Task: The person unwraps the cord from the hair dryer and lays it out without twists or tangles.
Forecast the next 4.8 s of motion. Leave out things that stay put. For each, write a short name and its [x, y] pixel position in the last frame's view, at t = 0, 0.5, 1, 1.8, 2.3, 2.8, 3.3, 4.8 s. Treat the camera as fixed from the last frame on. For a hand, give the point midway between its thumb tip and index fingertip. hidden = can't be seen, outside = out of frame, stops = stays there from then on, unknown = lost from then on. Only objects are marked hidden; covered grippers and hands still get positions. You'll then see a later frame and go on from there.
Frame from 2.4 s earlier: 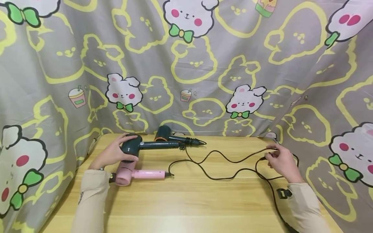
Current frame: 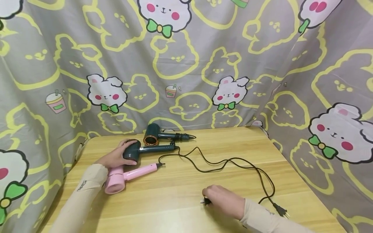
left hand: [136, 153] [134, 153] [129, 139] [144, 123] [148, 129] [151, 128] [156, 127] [156, 141]
right hand: [209, 204] [204, 211] [201, 178] [203, 128] [199, 133] [195, 133] [193, 131] [202, 134]

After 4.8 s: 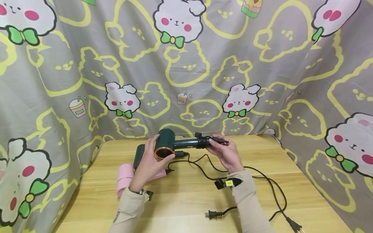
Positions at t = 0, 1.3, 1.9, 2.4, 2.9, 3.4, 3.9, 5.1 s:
dark green hair dryer with copper ring: [174, 144] [163, 152] [160, 154] [164, 155] [165, 159] [165, 160] [165, 160] [158, 155]
left hand: [166, 146] [163, 154] [160, 157] [163, 159] [166, 161] [166, 161] [165, 162] [158, 157]
right hand: [211, 140] [199, 148] [201, 151] [201, 145] [199, 148] [197, 149] [197, 150] [188, 162]

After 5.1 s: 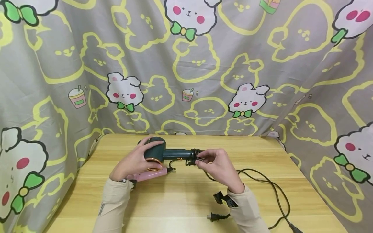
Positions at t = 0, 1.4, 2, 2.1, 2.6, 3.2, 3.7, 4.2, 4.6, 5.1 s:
left hand: [163, 156] [156, 152] [159, 155] [160, 156] [161, 156] [162, 156] [162, 159] stops
right hand: [195, 163] [183, 173] [192, 165] [193, 164] [193, 165] [195, 166] [204, 155] [213, 146] [211, 145] [202, 152]

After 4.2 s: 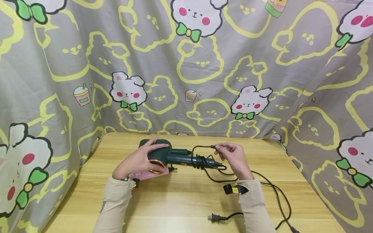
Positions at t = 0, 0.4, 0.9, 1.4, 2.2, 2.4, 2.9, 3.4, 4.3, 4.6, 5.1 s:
right hand: [216, 147] [214, 146] [206, 152] [188, 166] [167, 187] [169, 185] [176, 173] [187, 164] [209, 149] [211, 146] [214, 145]

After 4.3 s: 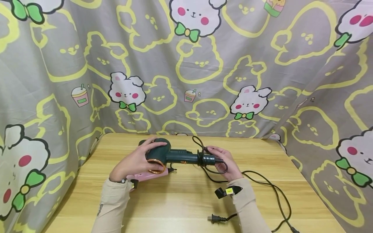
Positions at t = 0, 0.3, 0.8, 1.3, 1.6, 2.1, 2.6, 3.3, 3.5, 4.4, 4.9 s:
right hand: [208, 149] [210, 147] [213, 145] [215, 144] [212, 145] [207, 148] [203, 150] [201, 152] [200, 152] [197, 154] [195, 157]

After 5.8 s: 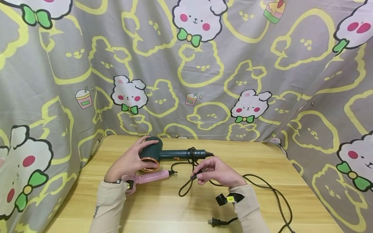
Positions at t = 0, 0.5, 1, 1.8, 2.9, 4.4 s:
right hand: [195, 177] [196, 182] [196, 179] [208, 161] [220, 147] [210, 161]

